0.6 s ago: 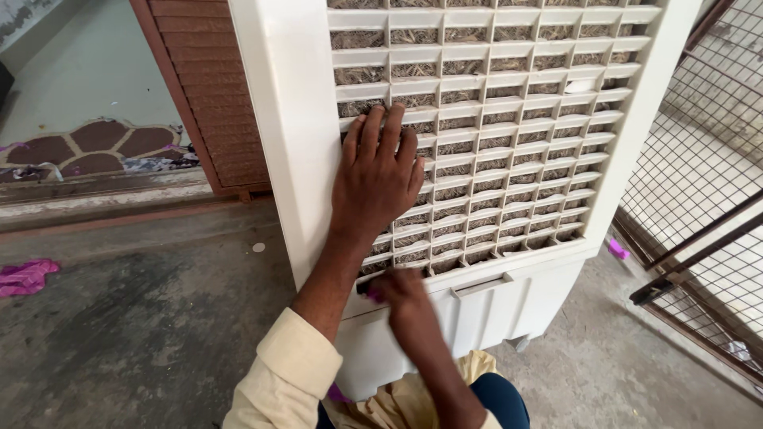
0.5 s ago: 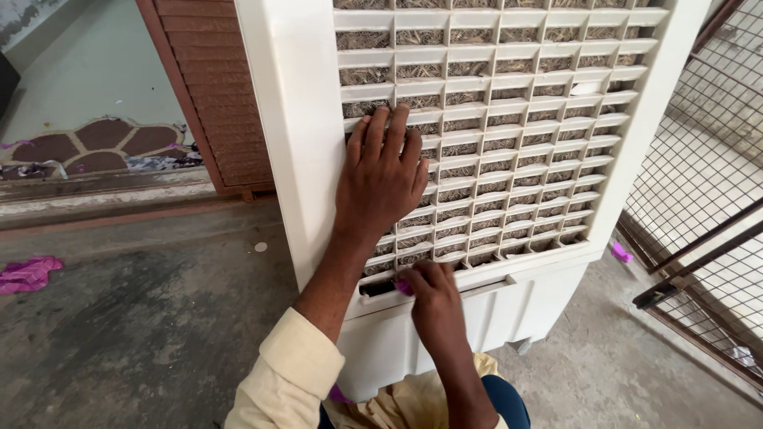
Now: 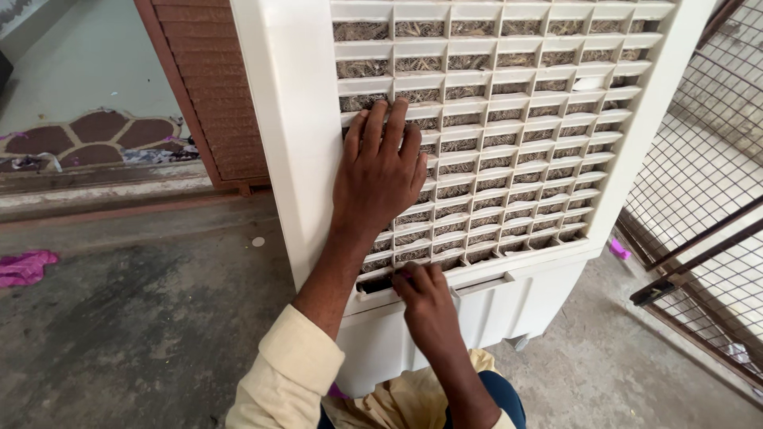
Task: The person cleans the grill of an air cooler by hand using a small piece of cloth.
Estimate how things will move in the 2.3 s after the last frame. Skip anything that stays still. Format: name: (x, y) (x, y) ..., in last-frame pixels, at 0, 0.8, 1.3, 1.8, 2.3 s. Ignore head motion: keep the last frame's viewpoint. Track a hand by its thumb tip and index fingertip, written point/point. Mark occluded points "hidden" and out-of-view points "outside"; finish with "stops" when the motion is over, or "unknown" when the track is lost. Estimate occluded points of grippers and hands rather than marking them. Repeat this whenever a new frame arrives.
small purple cloth piece: (402, 280) (458, 268) (474, 262) (474, 265) (513, 258)
right hand: (416, 282)/(404, 273) (455, 273)/(443, 263) (479, 267)/(468, 257) (491, 263)/(480, 256) (523, 260)/(513, 249)

